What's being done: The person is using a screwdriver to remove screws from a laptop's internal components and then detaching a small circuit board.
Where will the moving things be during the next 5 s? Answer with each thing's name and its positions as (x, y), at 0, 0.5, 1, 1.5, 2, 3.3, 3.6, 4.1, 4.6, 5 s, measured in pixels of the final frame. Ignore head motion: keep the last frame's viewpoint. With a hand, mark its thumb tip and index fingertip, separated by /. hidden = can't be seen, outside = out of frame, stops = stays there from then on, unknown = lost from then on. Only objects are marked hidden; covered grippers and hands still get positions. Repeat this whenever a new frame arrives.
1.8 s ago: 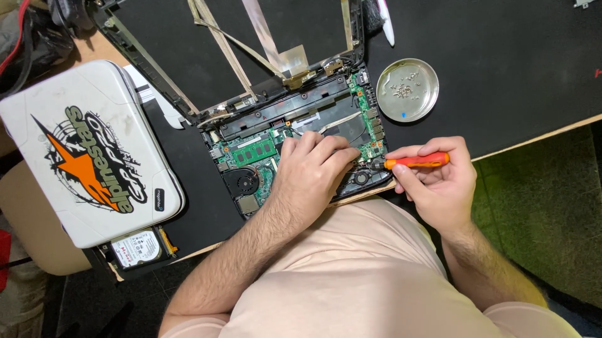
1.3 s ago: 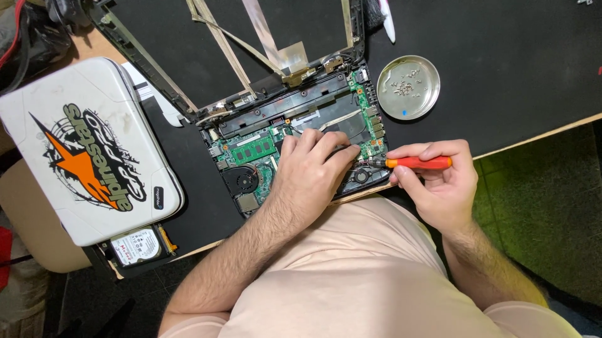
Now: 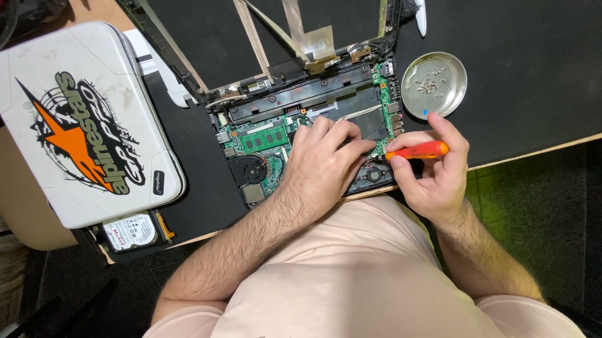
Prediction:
red and orange screwdriver: (412, 152) (413, 152) (412, 153) (412, 154) (412, 155) (415, 157) (421, 156) (529, 114) (529, 81) (520, 77)
left hand: (364, 155)/(367, 147) (363, 156)/(367, 147) (363, 156)/(368, 147) (362, 155)/(367, 146) (360, 165)/(361, 163) (359, 168)/(362, 159) (358, 169)/(363, 159) (357, 167)/(367, 159) stops
right hand: (394, 156)/(432, 114) (394, 156)/(433, 118) (393, 155)/(430, 119) (390, 157)/(425, 123) (390, 158)/(424, 122) (394, 160)/(432, 126) (398, 161)/(449, 123) (505, 110)/(584, 96) (502, 82)/(574, 62) (495, 83)/(563, 63)

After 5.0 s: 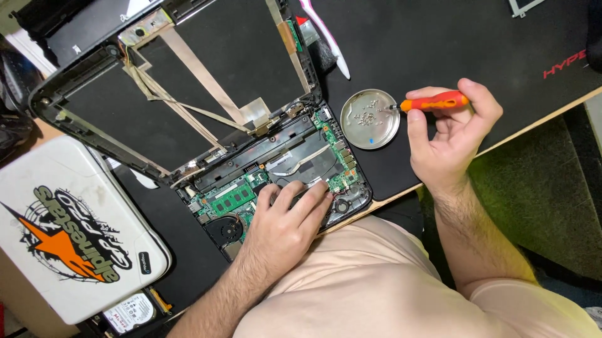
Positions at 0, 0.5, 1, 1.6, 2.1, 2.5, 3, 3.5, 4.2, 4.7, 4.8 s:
red and orange screwdriver: (431, 102) (425, 101) (426, 100) (424, 108) (421, 109) (427, 108) (389, 167) (368, 181) (361, 185) (361, 182) (363, 180)
left hand: (318, 205)/(327, 196) (317, 205)/(326, 195) (317, 204)/(326, 195) (317, 203)/(325, 196) (319, 203)/(326, 195) (319, 204)/(326, 195) (317, 204)/(327, 195) (318, 208)/(321, 200) (318, 207)/(320, 200) (320, 210)/(319, 209) (319, 209)/(318, 208)
right hand: (415, 109)/(457, 87) (410, 106)/(450, 90) (413, 103)/(451, 92) (412, 112)/(449, 95) (408, 116)/(443, 94) (412, 114)/(452, 90) (370, 179)/(410, 147) (350, 189)/(386, 166) (343, 193)/(371, 173) (345, 189)/(372, 165) (347, 188)/(375, 162)

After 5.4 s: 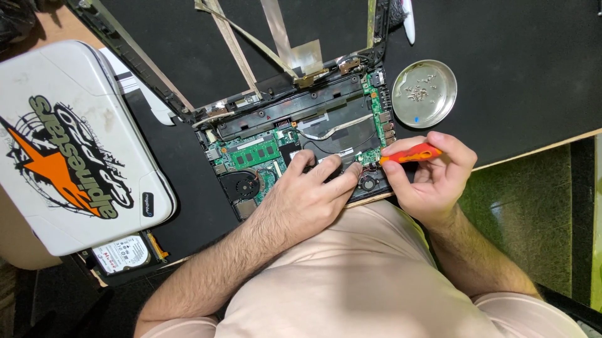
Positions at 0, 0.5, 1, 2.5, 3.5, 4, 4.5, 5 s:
red and orange screwdriver: (408, 155) (405, 162) (404, 160) (393, 174) (383, 185) stops
right hand: (386, 162)/(433, 135) (383, 166)/(424, 148) (382, 166)/(423, 143) (380, 176)/(412, 161) (368, 179)/(397, 193) (370, 180)/(385, 195) (375, 178)/(397, 189) (367, 182)/(382, 193)

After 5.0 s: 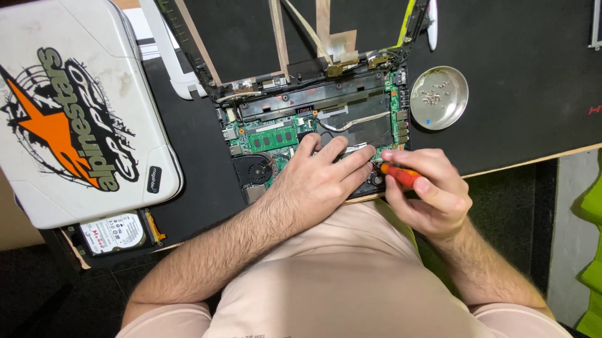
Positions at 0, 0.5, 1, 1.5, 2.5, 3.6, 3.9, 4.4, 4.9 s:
red and orange screwdriver: (400, 174) (399, 176) (401, 176) (413, 167) (359, 181) (359, 187) (358, 186) (351, 184) (336, 188)
left hand: (361, 171)/(365, 165) (363, 171)/(366, 166) (363, 173)/(367, 166) (300, 171)/(308, 162) (327, 180)/(316, 182) (318, 176)/(320, 176) (318, 176)/(319, 176) (323, 179)/(320, 179) (324, 178)/(318, 179)
right hand: (382, 174)/(405, 180) (386, 175)/(405, 179) (385, 173)/(407, 178) (393, 168)/(437, 161) (348, 171)/(339, 166) (347, 182)/(343, 175) (346, 181)/(342, 173) (342, 175)/(341, 173) (335, 175)/(339, 176)

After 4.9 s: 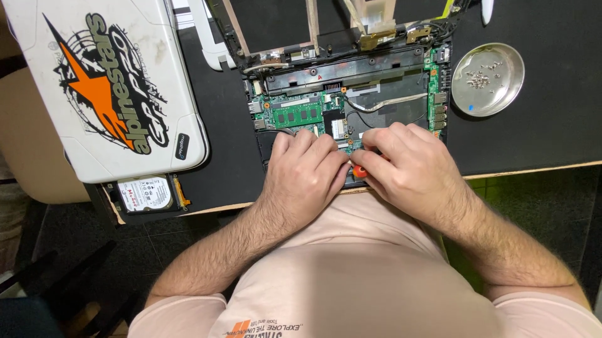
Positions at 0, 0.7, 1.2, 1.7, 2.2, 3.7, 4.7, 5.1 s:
red and orange screwdriver: (360, 171) (379, 188) (525, 157) (513, 156) (491, 158) (501, 153) (456, 156) (497, 160)
left hand: (348, 160)/(342, 161) (356, 170)/(349, 159) (319, 149)/(311, 154) (319, 157)/(305, 162) (357, 161)/(356, 160) (388, 147)/(384, 151) (394, 144)/(395, 139) (386, 148)/(391, 145)
right hand: (360, 158)/(364, 159) (372, 177)/(367, 168) (505, 147)/(482, 149) (465, 140)/(485, 163) (457, 133)/(473, 159) (482, 149)/(480, 142) (419, 139)/(445, 147) (464, 146)/(487, 153)

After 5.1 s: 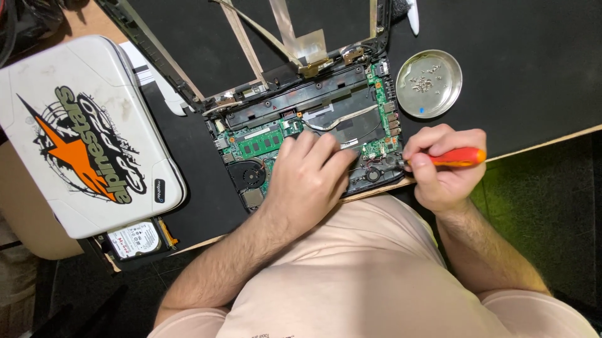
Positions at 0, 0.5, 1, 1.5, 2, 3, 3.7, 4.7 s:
red and orange screwdriver: (446, 158) (498, 122) (455, 145) (442, 142) (440, 142) stops
left hand: (346, 162)/(349, 158) (291, 217)/(264, 216) (296, 214)/(272, 211) (384, 150)/(374, 155) (381, 144)/(370, 152) (379, 143)/(371, 151) (382, 141)/(370, 149) (382, 143)/(375, 148)
right hand: (414, 150)/(436, 153) (475, 125)/(503, 99) (421, 157)/(465, 110) (408, 151)/(441, 113) (406, 151)/(436, 117) (405, 153)/(433, 119) stops

